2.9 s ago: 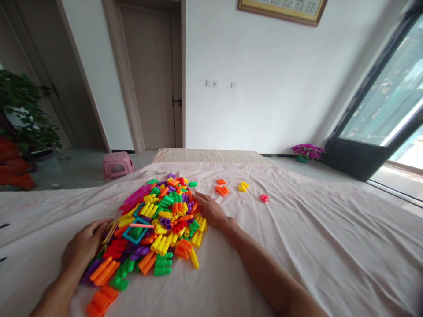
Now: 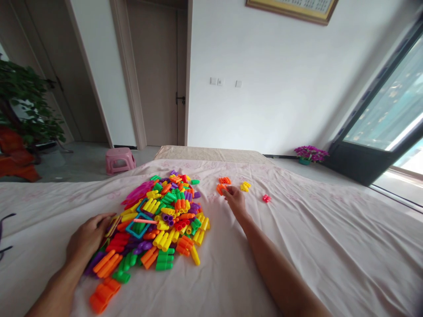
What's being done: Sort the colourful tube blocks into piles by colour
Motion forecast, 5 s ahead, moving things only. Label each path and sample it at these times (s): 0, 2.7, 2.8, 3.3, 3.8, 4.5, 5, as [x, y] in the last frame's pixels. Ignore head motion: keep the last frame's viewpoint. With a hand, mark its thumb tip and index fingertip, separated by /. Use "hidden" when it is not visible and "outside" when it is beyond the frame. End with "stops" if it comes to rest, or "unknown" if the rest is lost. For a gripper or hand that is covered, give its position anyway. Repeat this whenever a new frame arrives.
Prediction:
purple tube block: [194, 208] [199, 203] [206, 196] [242, 201] stops
yellow tube block: [204, 222] [204, 222] [204, 222] [204, 222] [204, 221] [215, 196] [244, 186]
single green tube piece: hidden hidden hidden hidden hidden [208, 201] [236, 186]
right hand: [223, 189]/[223, 191] [201, 207]/[200, 200] [208, 201]/[206, 196] [245, 201]/[243, 200] [206, 228]/[204, 217] [217, 198]/[219, 198] [245, 188]/[247, 189]

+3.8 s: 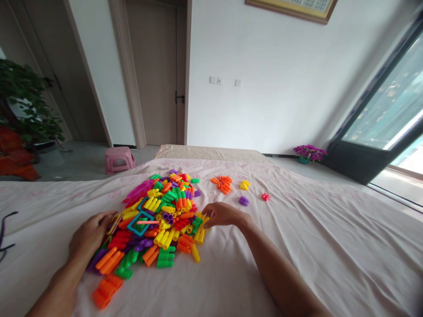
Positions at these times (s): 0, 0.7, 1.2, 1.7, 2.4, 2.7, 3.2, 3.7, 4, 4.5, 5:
yellow tube block: [204, 219] [214, 194] [243, 184] [206, 194] [197, 194] [245, 179] [250, 183] stops
single green tube piece: hidden [208, 199] [236, 185] [198, 199] [172, 214] [162, 231] stops
purple tube block: hidden [193, 219] [193, 219] [193, 219] [193, 219] [193, 219] [193, 219] [193, 219] [195, 219] [198, 202] [194, 201]
green tube block: [197, 224] [197, 224] [197, 224] [197, 224] [197, 224] [197, 224] [197, 224] [197, 224] [201, 220] [207, 202] [202, 201]
thin orange stick: [148, 222] [148, 222] [148, 222] [148, 222] hidden hidden hidden hidden hidden hidden [156, 216]
left hand: [112, 213]/[115, 215] [113, 213]/[115, 216] [112, 213]/[113, 216] [127, 210]/[129, 206] [169, 220]/[168, 216] [141, 205]/[142, 198] [113, 210]/[117, 210] unknown
right hand: [207, 225]/[204, 215] [217, 197]/[218, 196] [245, 186]/[246, 187] [208, 197]/[210, 196] [200, 198]/[202, 198] [246, 181]/[247, 182] [250, 188]/[253, 185] [204, 212]/[206, 211] [198, 226]/[200, 218] [203, 206]/[204, 203] [199, 204]/[200, 201]

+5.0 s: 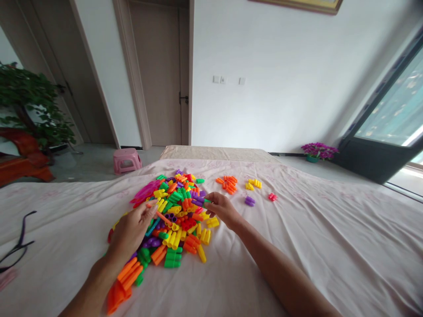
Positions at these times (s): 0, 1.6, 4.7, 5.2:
purple tube block: [199, 202] [176, 215] [258, 201] [258, 201]
green tube block: [208, 202] hidden hidden [228, 204]
small yellow tube block: [213, 222] [213, 222] [217, 217] [235, 204]
thin orange stick: [163, 217] hidden [148, 234] [148, 234]
left hand: [154, 207]/[155, 204] [171, 216]/[173, 211] unknown
right hand: [204, 205]/[206, 201] [218, 199]/[215, 200] [220, 217]/[222, 213] unknown

